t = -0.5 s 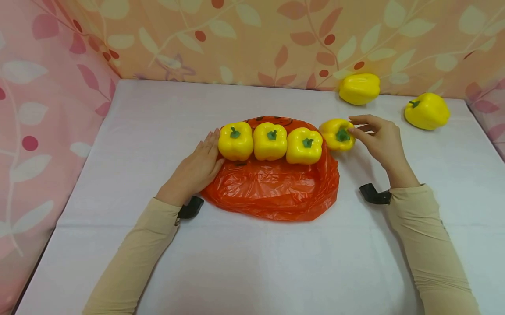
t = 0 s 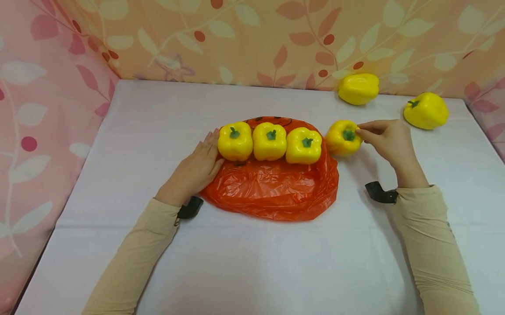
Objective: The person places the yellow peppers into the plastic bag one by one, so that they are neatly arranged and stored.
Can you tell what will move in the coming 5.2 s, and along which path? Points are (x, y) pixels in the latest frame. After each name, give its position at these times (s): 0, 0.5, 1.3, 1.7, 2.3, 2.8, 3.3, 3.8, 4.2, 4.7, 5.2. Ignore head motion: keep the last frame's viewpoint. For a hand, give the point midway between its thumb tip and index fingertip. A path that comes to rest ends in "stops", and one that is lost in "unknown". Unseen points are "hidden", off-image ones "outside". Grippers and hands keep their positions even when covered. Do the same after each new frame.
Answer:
yellow bell pepper: (344, 137) (342, 136) (351, 126) (344, 127) (309, 141) (258, 166) (238, 179) (235, 182) (234, 178) stops
right hand: (358, 127) (346, 126) (355, 119) (349, 122) (311, 141) (257, 169) (233, 180) (232, 184) (234, 181) (236, 178) (241, 175)

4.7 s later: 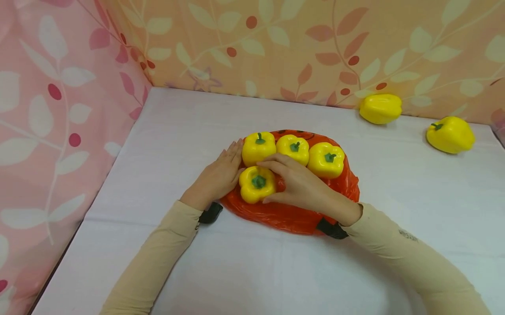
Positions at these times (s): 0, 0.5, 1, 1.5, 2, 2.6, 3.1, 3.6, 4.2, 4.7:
right hand: (260, 185) (265, 182) (290, 169) (325, 150) (375, 115) (405, 107) (401, 110) (389, 108) (385, 103) (393, 100)

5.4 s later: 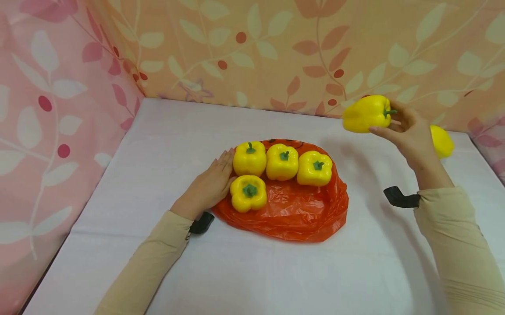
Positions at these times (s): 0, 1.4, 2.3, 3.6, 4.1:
yellow bell pepper: (367, 115) (342, 139) (304, 174) (286, 193) (284, 193)
right hand: (379, 113) (357, 138) (315, 174) (290, 199) (289, 196)

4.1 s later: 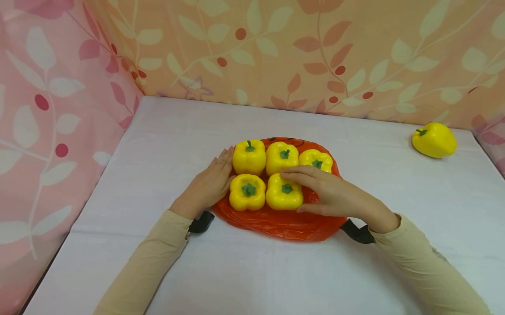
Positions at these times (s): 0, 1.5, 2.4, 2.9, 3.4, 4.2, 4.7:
right hand: (289, 195) (346, 157) (424, 125) (436, 123) (440, 127) (441, 130) (436, 131)

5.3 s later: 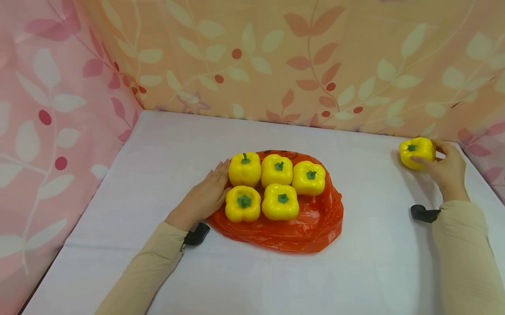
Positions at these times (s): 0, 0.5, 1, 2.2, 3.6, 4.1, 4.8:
yellow bell pepper: (417, 153) (417, 152) (414, 147) (387, 150) (331, 202) (323, 208) (318, 210)
right hand: (426, 145) (427, 145) (426, 142) (400, 149) (342, 202) (333, 206) (330, 209)

